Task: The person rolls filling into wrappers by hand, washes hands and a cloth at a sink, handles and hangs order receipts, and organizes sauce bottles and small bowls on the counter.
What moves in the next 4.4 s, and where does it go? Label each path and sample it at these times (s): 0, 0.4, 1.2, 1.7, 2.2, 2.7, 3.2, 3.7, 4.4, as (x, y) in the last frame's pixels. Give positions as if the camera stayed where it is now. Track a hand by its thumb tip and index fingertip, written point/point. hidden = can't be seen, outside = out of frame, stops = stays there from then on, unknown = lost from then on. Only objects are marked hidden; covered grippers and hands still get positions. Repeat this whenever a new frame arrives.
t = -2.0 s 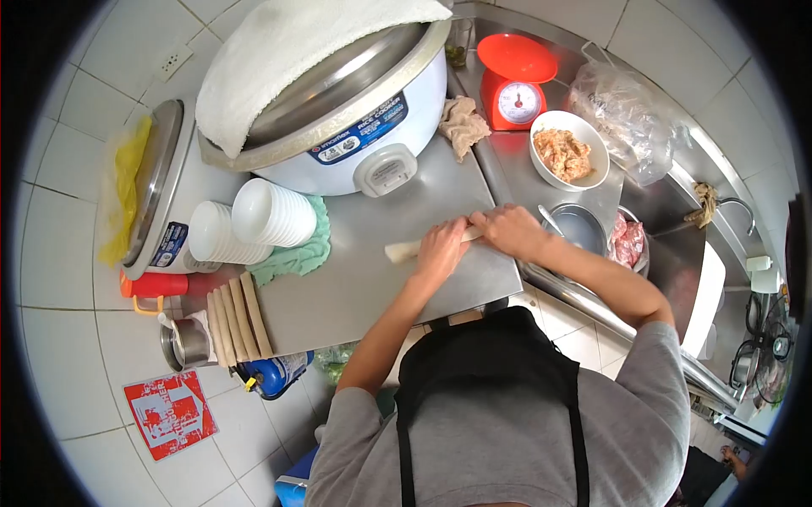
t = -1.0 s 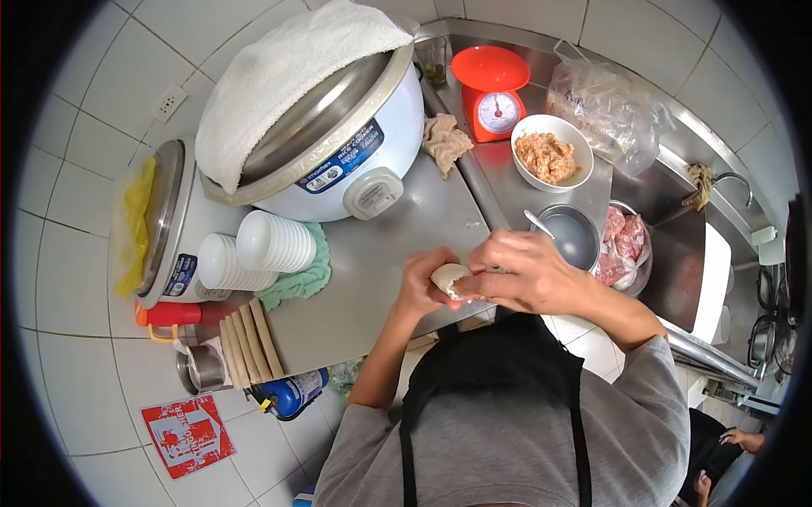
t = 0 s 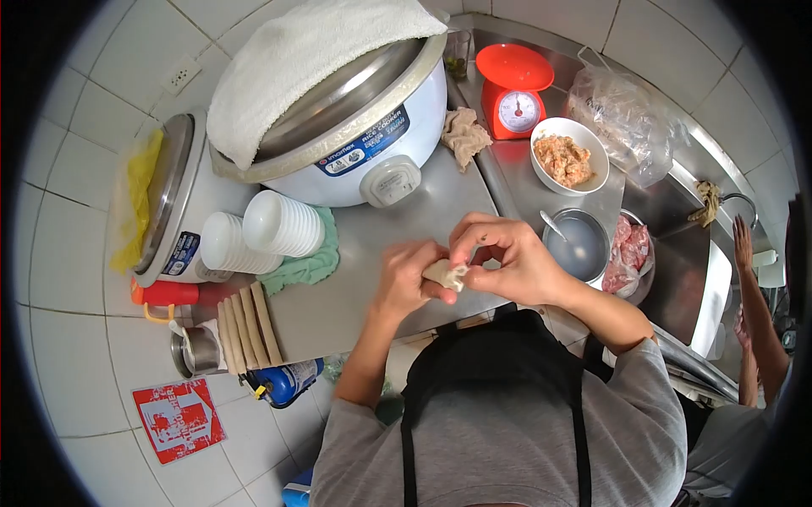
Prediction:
pale filled spring roll: (440, 271) (445, 267) (431, 296) (443, 295) (445, 281) (450, 296) (446, 273) (438, 265) (403, 250)
left hand: (463, 306)/(443, 260) (458, 293)/(452, 260) (423, 312)/(466, 277) (438, 313)/(468, 286) (440, 299)/(465, 271) (444, 312)/(467, 288) (444, 283)/(457, 275) (428, 275)/(451, 272) (369, 242)/(342, 220)
right hand: (466, 277)/(457, 266) (471, 273)/(463, 266) (463, 307)/(440, 298) (473, 301)/(460, 291) (469, 280)/(452, 279) (471, 303)/(454, 295) (455, 259)/(449, 259) (445, 259)/(440, 240) (432, 277)/(446, 254)

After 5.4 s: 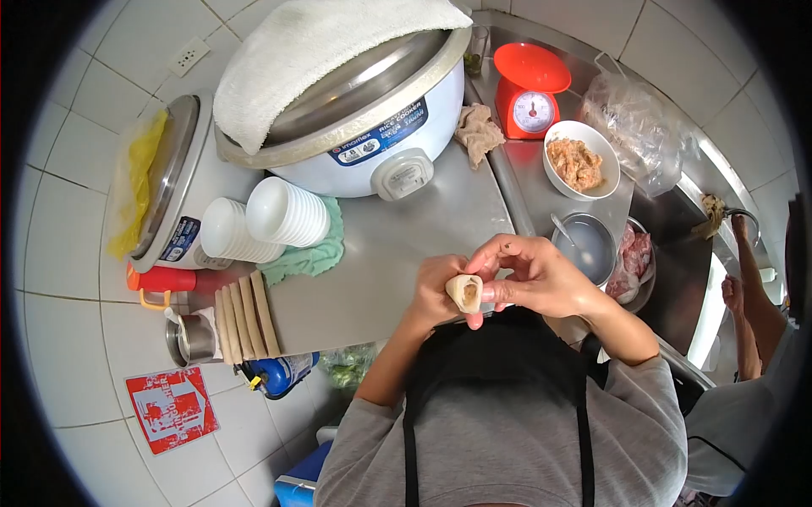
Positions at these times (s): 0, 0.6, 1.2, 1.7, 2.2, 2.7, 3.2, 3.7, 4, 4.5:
pale filled spring roll: (463, 292) (450, 277) (464, 289) (471, 293) (478, 292) (472, 280) (485, 270) (538, 270) (541, 278) (516, 264)
left hand: (498, 312)/(469, 277) (484, 311)/(451, 268) (489, 307)/(472, 288) (491, 314)/(483, 296) (488, 325)/(481, 284) (489, 292)/(486, 276) (478, 303)/(492, 279) (545, 293)/(535, 278) (550, 302)/(539, 281) (518, 280)/(526, 265)
right hand: (483, 295)/(470, 272) (472, 278)/(468, 269) (488, 289)/(474, 292) (508, 299)/(493, 300) (491, 293)/(492, 281) (496, 280)/(489, 272) (566, 267)/(575, 260) (575, 288)/(571, 260) (569, 281)/(556, 263) (541, 274)/(533, 244)

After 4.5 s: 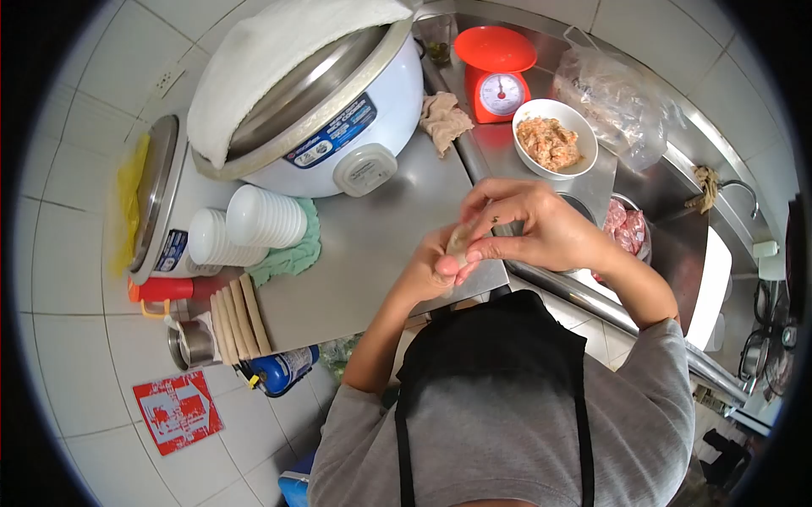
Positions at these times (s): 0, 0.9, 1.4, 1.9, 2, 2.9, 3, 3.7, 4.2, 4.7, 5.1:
pale filled spring roll: (457, 250) (417, 230) (423, 257) (421, 240) (422, 242) (435, 242) (408, 235) (280, 326) (246, 321) (244, 318) (257, 314)
left hand: (455, 266)/(479, 250) (404, 253)/(393, 226) (421, 270)/(409, 243) (471, 238)/(456, 214) (469, 243)/(452, 222) (467, 260)/(447, 236) (442, 246)/(427, 232) (254, 282)/(245, 279) (267, 322)/(252, 309) (280, 320)/(267, 305) (330, 287)/(330, 272)
right hand: (479, 258)/(469, 228) (413, 259)/(398, 230) (436, 273)/(431, 241) (479, 236)/(471, 212) (478, 234)/(471, 217) (451, 235)/(443, 225) (428, 235)/(415, 200) (288, 337)/(290, 323) (276, 302)/(262, 299) (289, 293)/(282, 281) (428, 230)/(432, 220)

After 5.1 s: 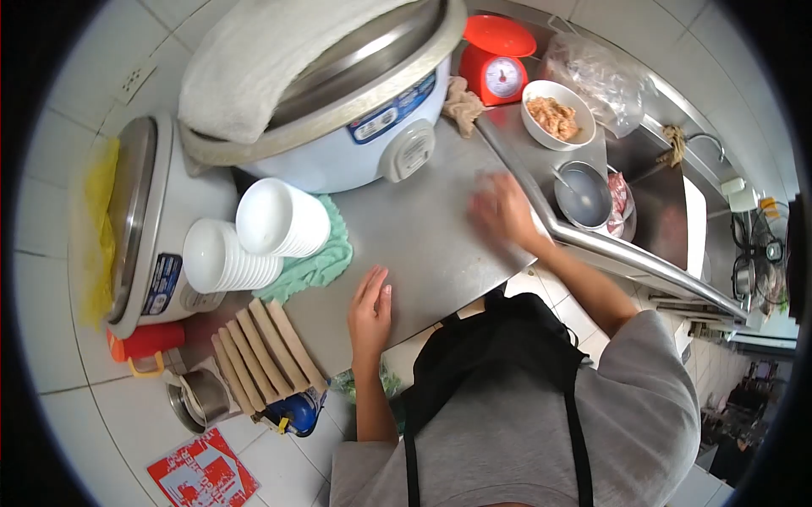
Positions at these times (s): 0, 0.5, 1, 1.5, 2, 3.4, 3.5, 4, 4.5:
beige wiping cloth: (462, 105) (477, 136) (393, 205) (499, 170) (329, 300) (691, 197) (691, 194) (688, 189) (684, 173)
left hand: (389, 286)/(385, 270) (378, 324)/(372, 308) (374, 316)/(369, 299) (358, 335)/(354, 319) (326, 371)/(319, 355) (697, 194)/(694, 185) (697, 191)/(694, 182) (700, 178)/(696, 178) (690, 160)/(692, 171)
right hand: (477, 207)/(479, 197) (486, 166)/(480, 145) (387, 250)/(380, 214) (502, 207)/(505, 177) (348, 337)/(332, 320) (698, 149)/(697, 144) (690, 149)/(688, 145) (688, 143)/(687, 143) (694, 159)/(687, 159)

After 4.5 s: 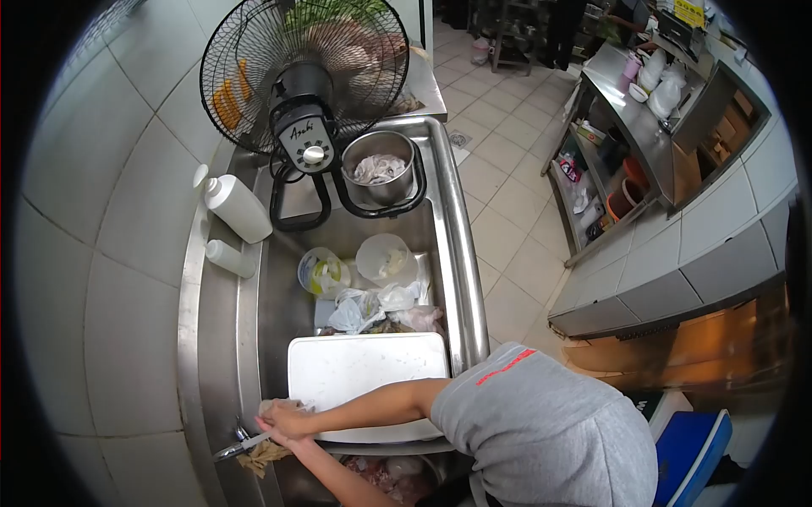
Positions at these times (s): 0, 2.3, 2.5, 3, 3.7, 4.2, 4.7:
beige wiping cloth: (282, 413) (292, 434) (320, 433) (337, 407) (364, 361) (395, 374) (413, 363)
chrome faucet handle: (241, 435) hidden hidden (276, 375) (250, 416) (234, 443) (234, 443)
left hand: (257, 416)/(269, 401) (253, 410)/(248, 402) (225, 407)/(226, 398) (312, 390)/(292, 379) (355, 360)/(359, 349) (434, 389)/(430, 392) (416, 378)/(414, 370)
right hand: (258, 428)/(262, 426) (278, 438)/(277, 432) (279, 430)/(279, 426) (289, 387)/(287, 376) (350, 363)/(357, 352) (350, 388)/(346, 399) (369, 377)/(362, 373)

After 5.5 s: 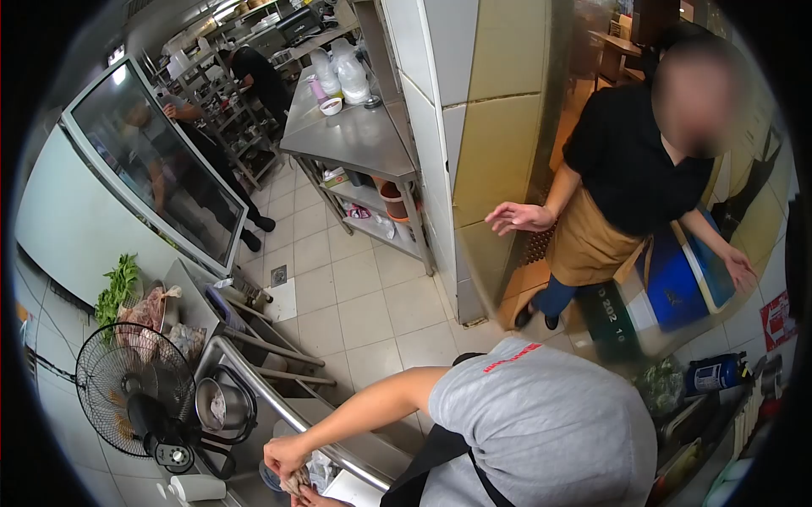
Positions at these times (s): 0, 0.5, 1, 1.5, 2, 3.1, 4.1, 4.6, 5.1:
beige wiping cloth: (296, 482) (317, 488) (318, 497) (311, 506) (309, 459) (264, 419) (264, 262) (318, 146) (323, 132)
left hand: (300, 488)/(294, 491) (295, 506)/(291, 502) outside/(306, 503) outside/(293, 502) (308, 488)/(309, 482) (288, 396)/(293, 388) (267, 262)/(268, 259) (300, 177)/(297, 168) (269, 215)/(273, 214)
right hand: (286, 479)/(282, 475) (303, 495)/(299, 490) (278, 493)/(281, 490) (272, 496)/(273, 493) (263, 504)/(267, 498) (256, 415)/(261, 398) (269, 234)/(275, 249) (315, 143)/(318, 139) (306, 141)/(322, 130)

